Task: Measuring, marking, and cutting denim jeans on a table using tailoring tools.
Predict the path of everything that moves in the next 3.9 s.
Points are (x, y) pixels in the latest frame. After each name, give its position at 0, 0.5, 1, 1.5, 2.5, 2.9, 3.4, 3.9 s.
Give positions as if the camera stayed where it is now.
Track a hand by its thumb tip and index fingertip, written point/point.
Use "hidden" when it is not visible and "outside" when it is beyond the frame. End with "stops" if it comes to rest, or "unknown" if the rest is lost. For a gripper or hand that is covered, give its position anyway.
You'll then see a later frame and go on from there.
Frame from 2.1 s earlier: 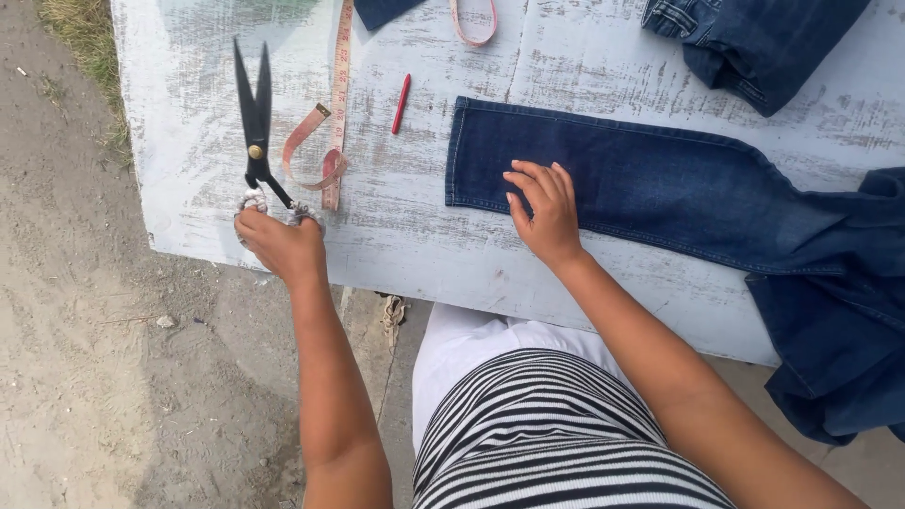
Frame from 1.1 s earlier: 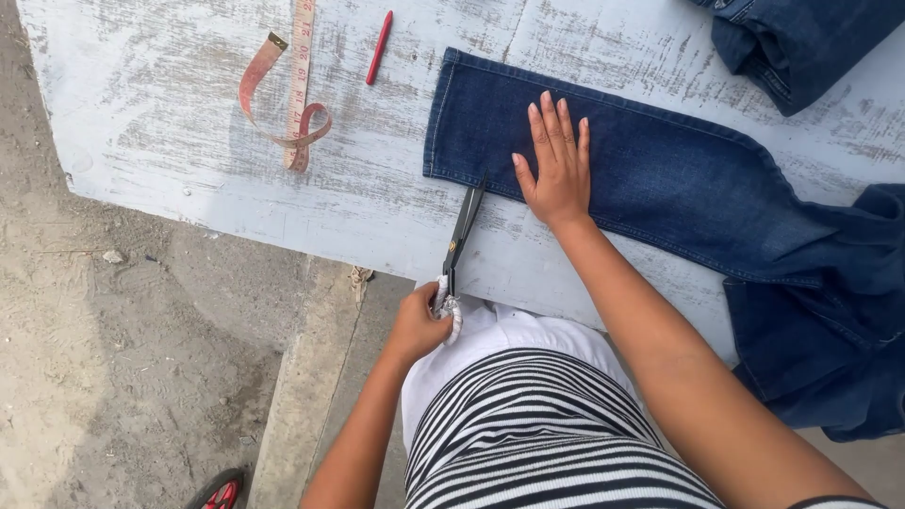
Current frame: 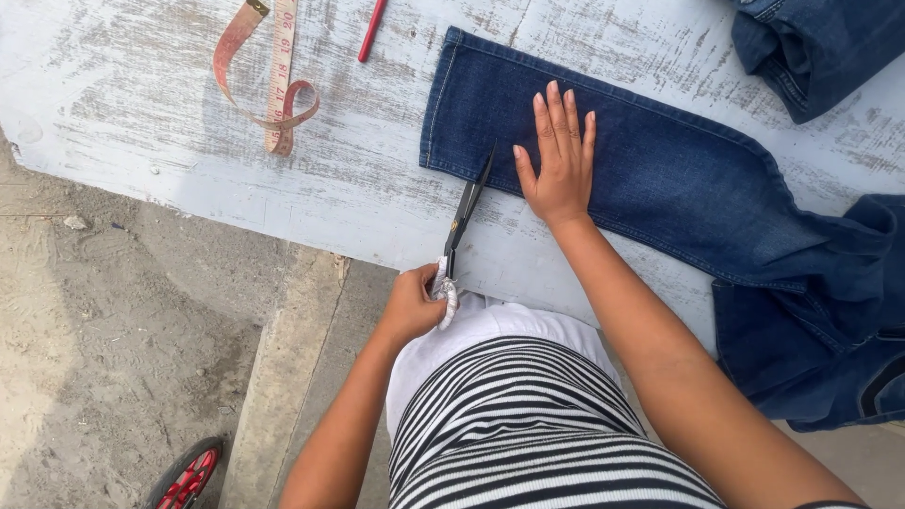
large tailor's scissors with wrapped handles: (458, 228) (460, 226) (467, 214) (464, 218) (471, 195) (486, 173) (489, 170) (514, 125)
left hand: (450, 296)/(452, 293) (453, 295)/(449, 295) (462, 284)/(451, 286) (457, 289)/(457, 289) (454, 275)/(463, 269) (464, 256)/(461, 254) (469, 253)/(477, 245) (480, 218)/(472, 217)

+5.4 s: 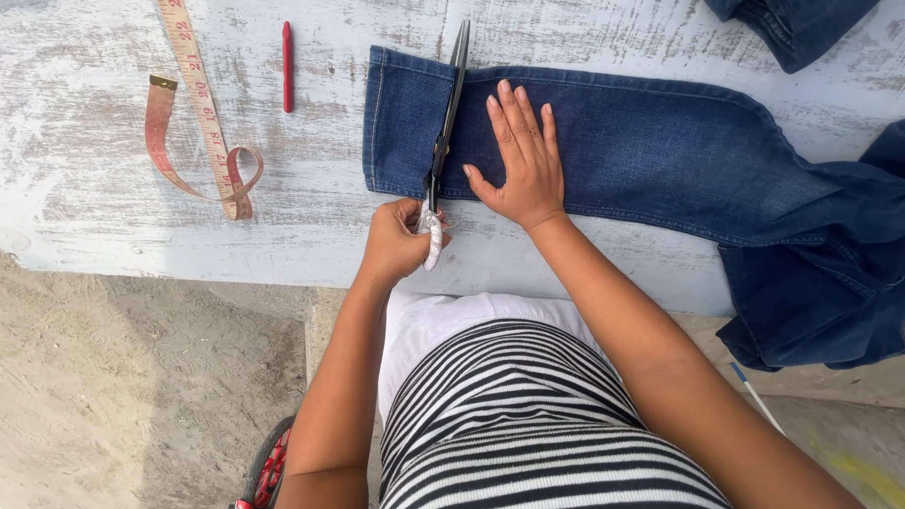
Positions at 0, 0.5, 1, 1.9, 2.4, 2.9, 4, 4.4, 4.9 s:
large tailor's scissors with wrapped handles: (441, 148) (395, 201) (108, 198) (99, 123) stops
dark blue jeans: (735, 177) (735, 177) (735, 177) (893, 262) outside hidden hidden hidden hidden
ripped faded blue jeans: (792, 25) (792, 25) (792, 25) (792, 25) (792, 25) outside (585, 163) (717, 244) (635, 265)
denim hem offcut: hidden (407, 125) (386, 132) outside stops
left hand: (446, 235)/(441, 225) (421, 299)/(422, 282) (196, 255)/(188, 275) (220, 162)/(181, 165) (625, 131)/(588, 111) outside (576, 236)/(562, 153) (505, 252)/(520, 222) (306, 295)/(262, 291)
right hand: (465, 161)/(490, 101) (466, 164)/(488, 104) (391, 86)/(404, 82) (806, 260)/outside outside outside (783, 89)/(787, 72) outside outside

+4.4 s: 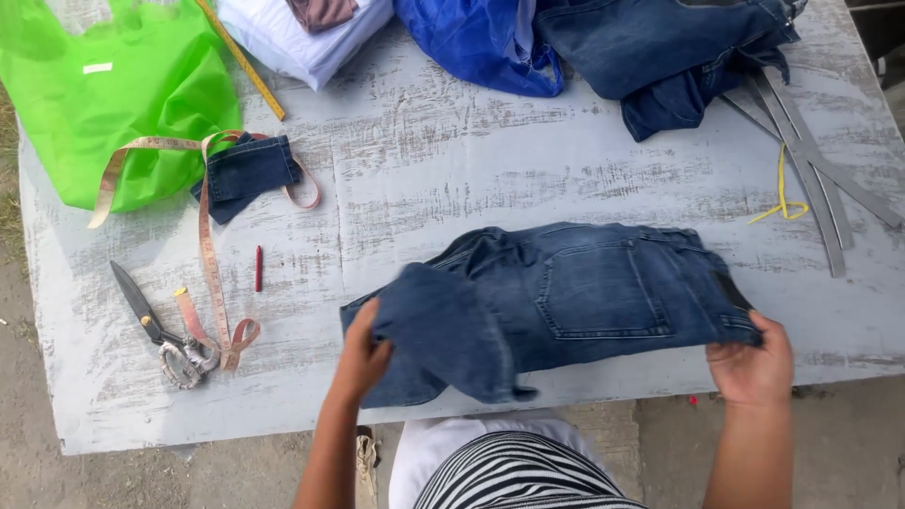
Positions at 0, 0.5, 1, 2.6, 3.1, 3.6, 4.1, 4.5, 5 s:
ripped faded blue jeans: (544, 304) (493, 334) (496, 328) (632, 253) (632, 253) (554, 283) (511, 292) (453, 283) (541, 262)
red marking crayon: (259, 269) (259, 269) (259, 269) hidden (231, 283) (202, 275) (144, 308) (175, 326) (211, 348)
left hand: (387, 339)/(388, 312) (252, 415)/(217, 409) (325, 379)/(303, 350) (263, 199)/(250, 179) (235, 293)/(234, 282) (203, 286)/(181, 264) (167, 319)/(137, 307) (216, 304)/(212, 287) (225, 360)/(219, 349)
right hand: (749, 312)/(734, 302) (862, 332)/(832, 332) (871, 328)/(843, 327) (784, 215)/(787, 208) (512, 333)/(514, 306) (305, 361)/(307, 348) (287, 387)/(300, 386) (251, 343)/(247, 328) (540, 331)/(609, 316)

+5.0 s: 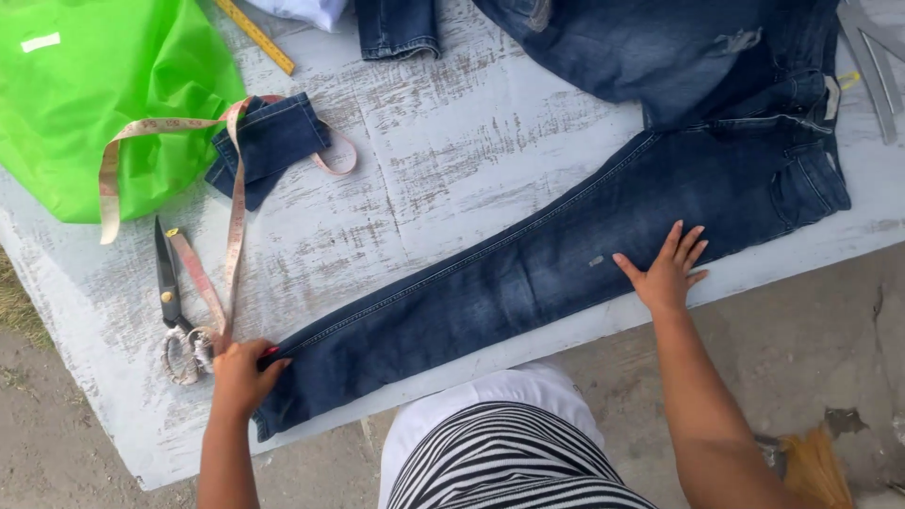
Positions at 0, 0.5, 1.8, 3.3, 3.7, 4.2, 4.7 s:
pink measuring tape: (238, 198) (238, 198) (247, 216) (548, 276) (523, 281) (584, 270) (629, 282)
red marking crayon: (270, 351) (219, 387) (200, 342) (449, 308) (436, 297) (604, 252) (643, 280)
left hand: (290, 360)/(278, 350) (251, 375)/(227, 389) (211, 337)/(195, 332) (445, 315)/(433, 326) (434, 315)/(419, 302) (581, 265)/(576, 256) (622, 292)/(616, 292)
right hand: (616, 254)/(684, 224) (659, 167)/(659, 146) (607, 182)/(630, 148) (829, 205)/(820, 207) (853, 209)/(851, 200) (844, 209)/(850, 211) (826, 211)/(834, 213)

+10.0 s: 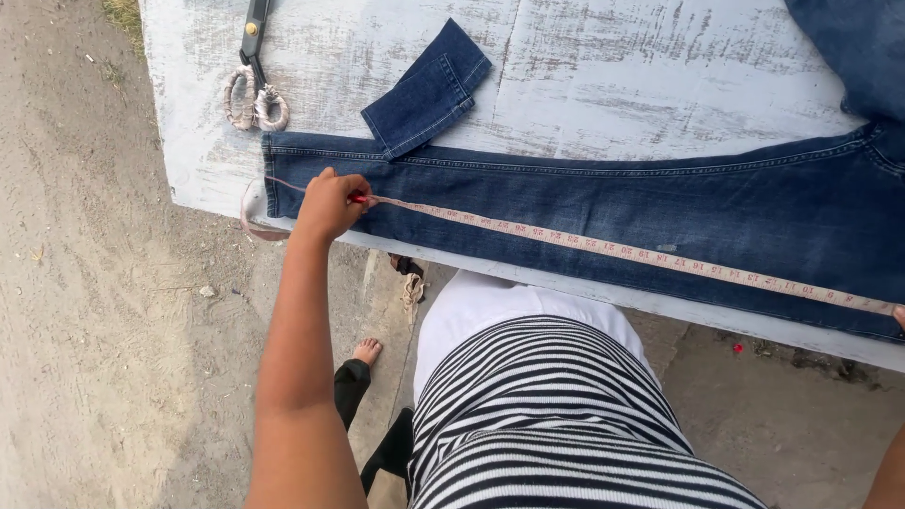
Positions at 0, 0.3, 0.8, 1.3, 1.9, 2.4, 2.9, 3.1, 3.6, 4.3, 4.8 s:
pink measuring tape: (580, 242) (575, 242) (582, 241) (616, 259) (603, 251) (585, 256) (558, 244) (589, 253) (518, 245) (506, 243) (526, 244)
red marking crayon: (359, 199) (342, 199) (342, 191) (328, 192) (314, 194) (337, 208) (344, 194) (350, 191) (336, 230) (366, 222) hidden
left hand: (369, 202)/(368, 199) (358, 200)/(346, 198) (359, 192)/(348, 190) (356, 194)/(336, 189) (342, 194)/(319, 188) (354, 206)/(341, 208) (356, 205)/(339, 193) (354, 203)/(338, 189) (341, 238)/(335, 222) (366, 233)/(365, 228) (329, 237)/(327, 222)

